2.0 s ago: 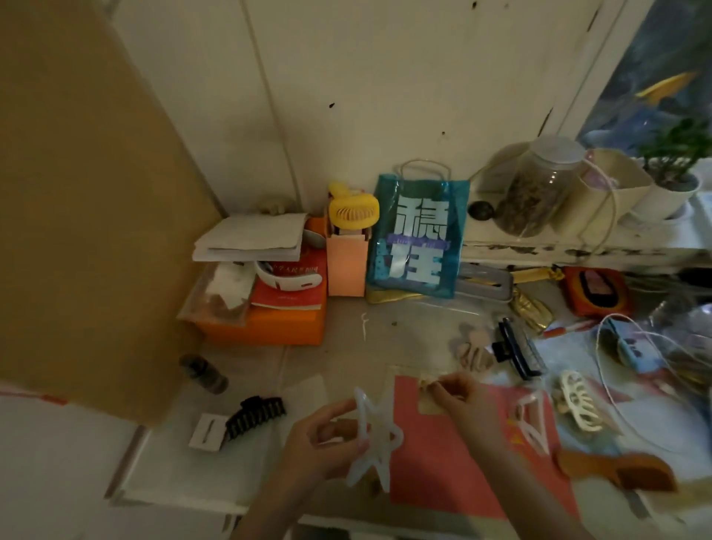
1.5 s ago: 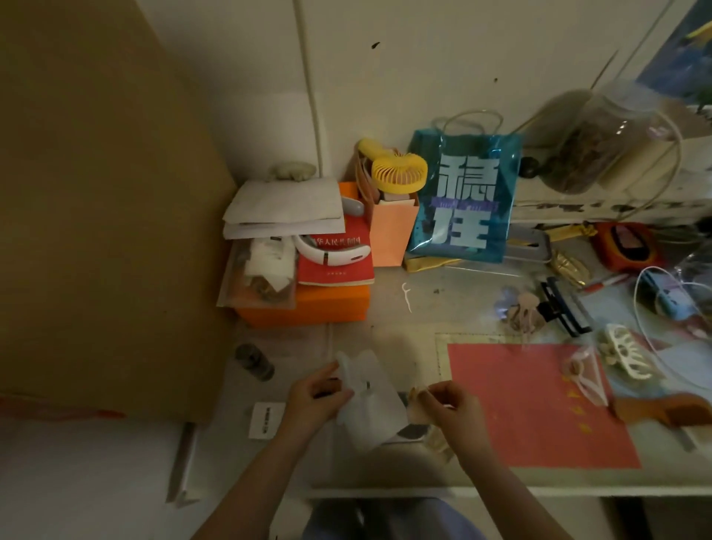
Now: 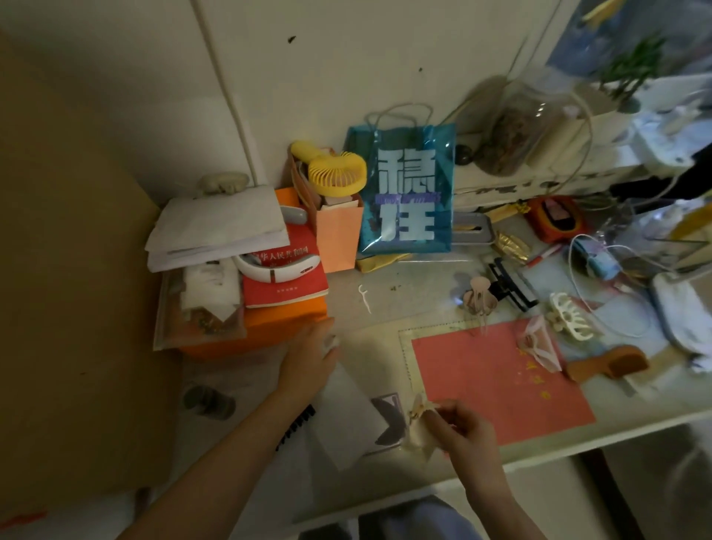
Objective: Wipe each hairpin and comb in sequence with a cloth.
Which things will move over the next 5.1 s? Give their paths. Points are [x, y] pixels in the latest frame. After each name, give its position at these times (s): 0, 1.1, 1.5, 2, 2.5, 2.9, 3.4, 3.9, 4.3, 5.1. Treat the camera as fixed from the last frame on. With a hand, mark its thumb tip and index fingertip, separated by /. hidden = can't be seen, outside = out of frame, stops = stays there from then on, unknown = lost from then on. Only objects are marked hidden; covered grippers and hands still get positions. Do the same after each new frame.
small beige cloth: [419, 423] [620, 350] [622, 345] [629, 331] [688, 280] outside outside outside outside outside
pink rounded hair clip with long prongs: [479, 298] [479, 301] [475, 313] [504, 287] [601, 197] [710, 161] outside outside outside outside
left hand: [341, 342]/[337, 329] [497, 279]/[485, 258] [485, 284]/[481, 284] [504, 272]/[504, 273] [614, 186]/[594, 198] outside/[704, 168] outside outside outside outside
right hand: [426, 414]/[426, 416] [620, 354]/[631, 348] [623, 349]/[630, 344] [627, 333]/[638, 330] [685, 278]/[690, 275] outside outside outside outside outside

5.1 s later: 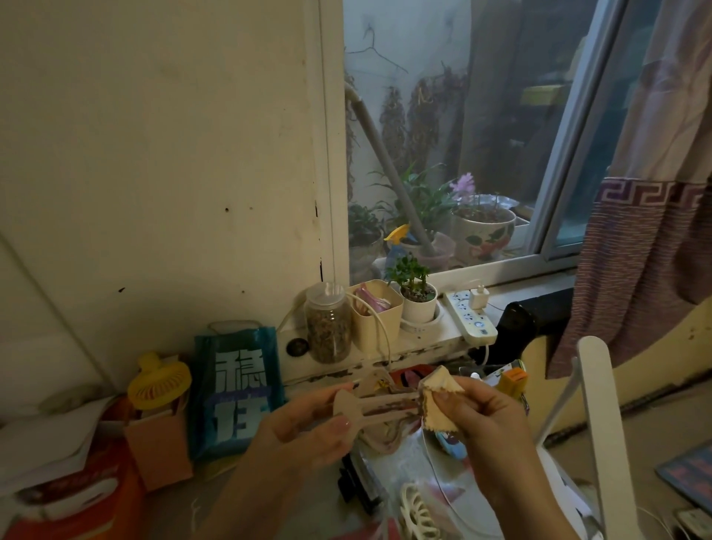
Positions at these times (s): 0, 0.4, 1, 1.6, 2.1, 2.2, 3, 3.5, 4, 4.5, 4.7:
small beige cloth: [439, 400] [468, 384] [373, 409] [355, 413] [370, 443] [394, 443] [400, 413] [406, 427] [425, 450] [415, 430] [397, 422]
pink rounded hair clip with long prongs: [378, 410] [371, 410] [362, 413] [360, 405] [346, 408] [337, 406] [359, 434] [357, 441] [368, 439] [355, 458] [349, 451]
left hand: [350, 432]/[360, 396] [351, 420]/[352, 405] [359, 446]/[364, 407] [363, 438]/[355, 406] [329, 429]/[333, 400] [322, 426]/[329, 398] [331, 472]/[344, 422] [351, 475]/[346, 416] [329, 420]/[345, 425] [343, 469]/[339, 432] [341, 471]/[331, 432]
right hand: [437, 395]/[429, 386] [469, 379]/[473, 367] [375, 416]/[379, 404] [363, 453]/[347, 420] [388, 479]/[367, 449] [409, 470]/[394, 441] [417, 434]/[406, 398] [413, 446]/[398, 429] [428, 455]/[419, 439] [420, 447]/[415, 420] [397, 438]/[403, 408]

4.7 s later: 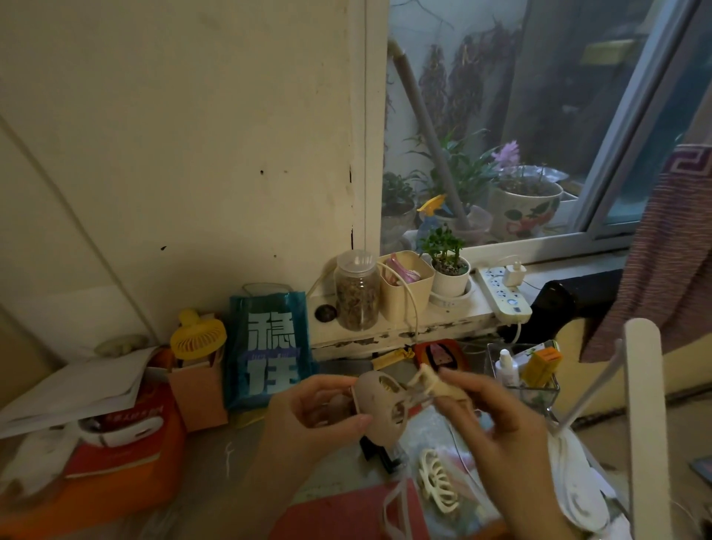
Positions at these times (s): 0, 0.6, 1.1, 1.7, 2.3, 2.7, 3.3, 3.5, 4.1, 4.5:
small beige cloth: [432, 385] [383, 398] [420, 383] [392, 417] [431, 431] [385, 455] outside outside outside outside
pink rounded hair clip with long prongs: [380, 409] [368, 412] [365, 424] [368, 437] [370, 439] [340, 483] outside outside outside outside
left hand: [372, 427]/[363, 389] [374, 430]/[364, 397] [365, 450]/[358, 408] [368, 462]/[362, 414] [367, 464]/[357, 417] [325, 498]/[319, 468] outside outside outside outside
right hand: [430, 400]/[438, 372] [390, 407]/[386, 380] [427, 388]/[423, 369] [396, 424]/[391, 407] [430, 441]/[417, 419] [382, 472]/[377, 460] outside outside outside outside

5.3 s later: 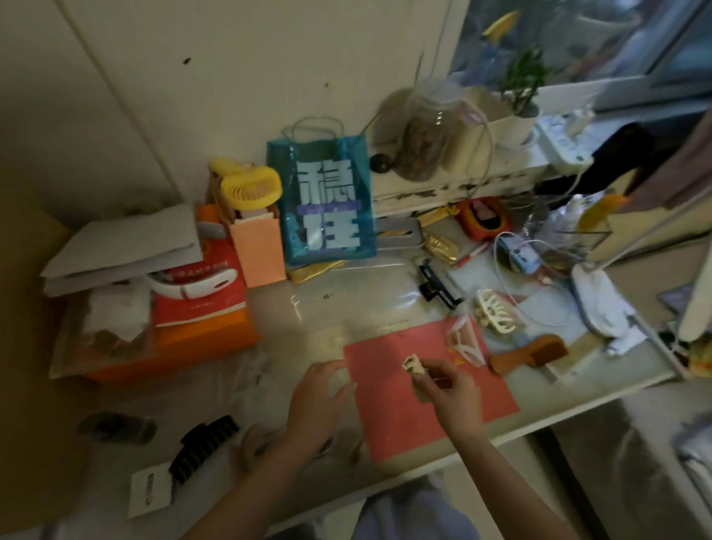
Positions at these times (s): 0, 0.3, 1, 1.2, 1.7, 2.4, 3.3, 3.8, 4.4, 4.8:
small beige cloth: [414, 366] [501, 344] [533, 330] [534, 330] [539, 282] [554, 249] [615, 205] [589, 214] [609, 206] [583, 194]
translucent triangular hair clip: [465, 340] [465, 340] [469, 335] [473, 339] [494, 304] [525, 249] [546, 231] [555, 220] [543, 222] [553, 239]
left hand: [351, 381]/[348, 361] [454, 350]/[442, 332] [476, 322]/[463, 324] [475, 320]/[469, 326] [495, 290]/[504, 297] [538, 249]/[544, 250] [581, 241]/[566, 211] [595, 218]/[569, 201] [579, 224]/[552, 203] [581, 236]/[578, 208]
right hand: [414, 376]/[415, 368] [503, 351]/[505, 345] [537, 338]/[535, 330] [537, 336]/[535, 330] [536, 292]/[538, 284] [554, 261]/[548, 249] [611, 216]/[612, 188] [582, 234]/[600, 198] [608, 224]/[620, 186] [593, 213]/[590, 180]

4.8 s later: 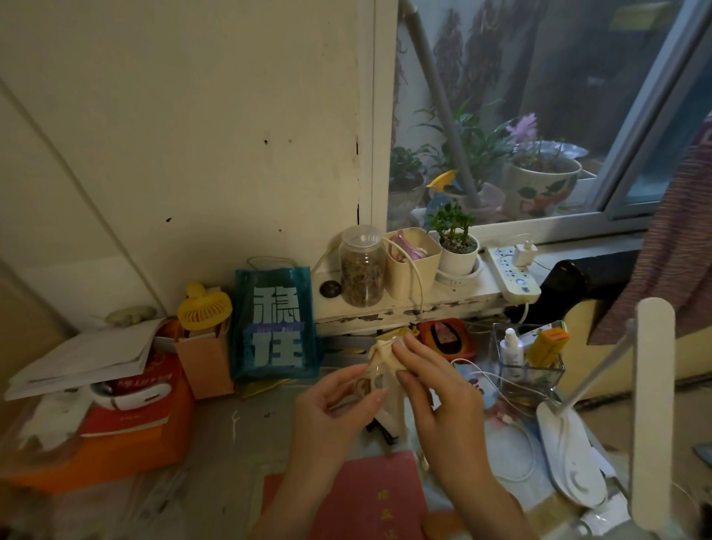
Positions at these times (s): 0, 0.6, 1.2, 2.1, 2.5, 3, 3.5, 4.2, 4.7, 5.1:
small beige cloth: [388, 353] [383, 399] [398, 354] [430, 362] [414, 359] [429, 378] [424, 401] [417, 422] [421, 382] [397, 393]
translucent triangular hair clip: [384, 392] [362, 366] [391, 399] [381, 381] [392, 401] [398, 408] [387, 423] [389, 430] [391, 421] [383, 416]
left hand: [385, 396]/[378, 368] [359, 379]/[349, 359] [381, 402]/[373, 379] [378, 409]/[371, 375] [379, 421]/[383, 387] [380, 433]/[377, 378] [376, 392]/[382, 432] [367, 414]/[377, 438] [377, 424]/[370, 408] [371, 424]/[372, 402]
right hand: [400, 373]/[393, 341] [399, 415]/[391, 375] [403, 372]/[400, 344] [434, 379]/[432, 351] [414, 395]/[403, 360] [410, 406]/[405, 376] [402, 439]/[402, 390] [412, 450]/[397, 399] [410, 396]/[413, 382] [412, 390]/[391, 378]

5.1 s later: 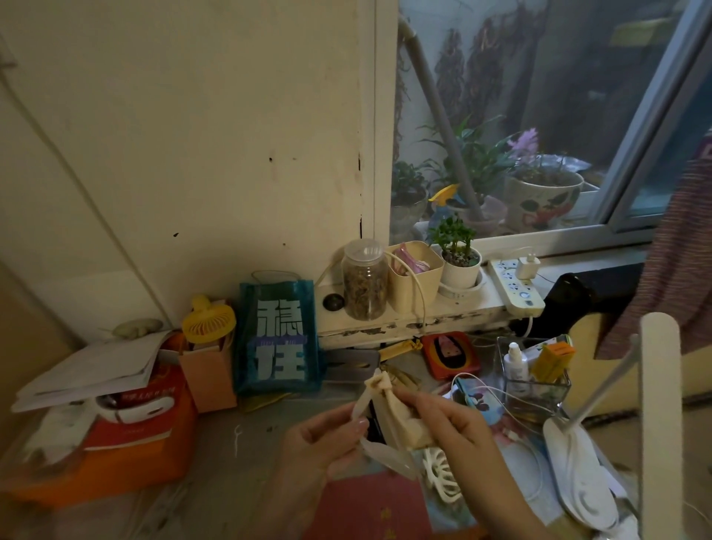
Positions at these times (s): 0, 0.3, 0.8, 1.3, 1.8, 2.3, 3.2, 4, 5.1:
small beige cloth: [397, 409] [395, 419] [405, 439] [377, 405] [391, 469] [418, 430] [265, 530] [206, 503] [284, 509]
translucent triangular hair clip: [383, 432] [377, 430] [370, 432] [381, 448] [370, 421] [388, 447] outside [193, 511] hidden
left hand: [371, 440]/[372, 418] [372, 438]/[368, 413] [361, 434]/[353, 414] [375, 446]/[364, 422] [365, 435]/[354, 413] [375, 453]/[372, 434] outside [183, 515]/[189, 502] [202, 508]/[207, 486]
right hand: [412, 406]/[391, 394] [388, 443]/[389, 395] [404, 452]/[394, 418] [380, 427]/[373, 388] [381, 484]/[376, 448] [418, 449]/[410, 416] outside/[253, 534] [201, 510]/[199, 495] [280, 522]/[281, 508]

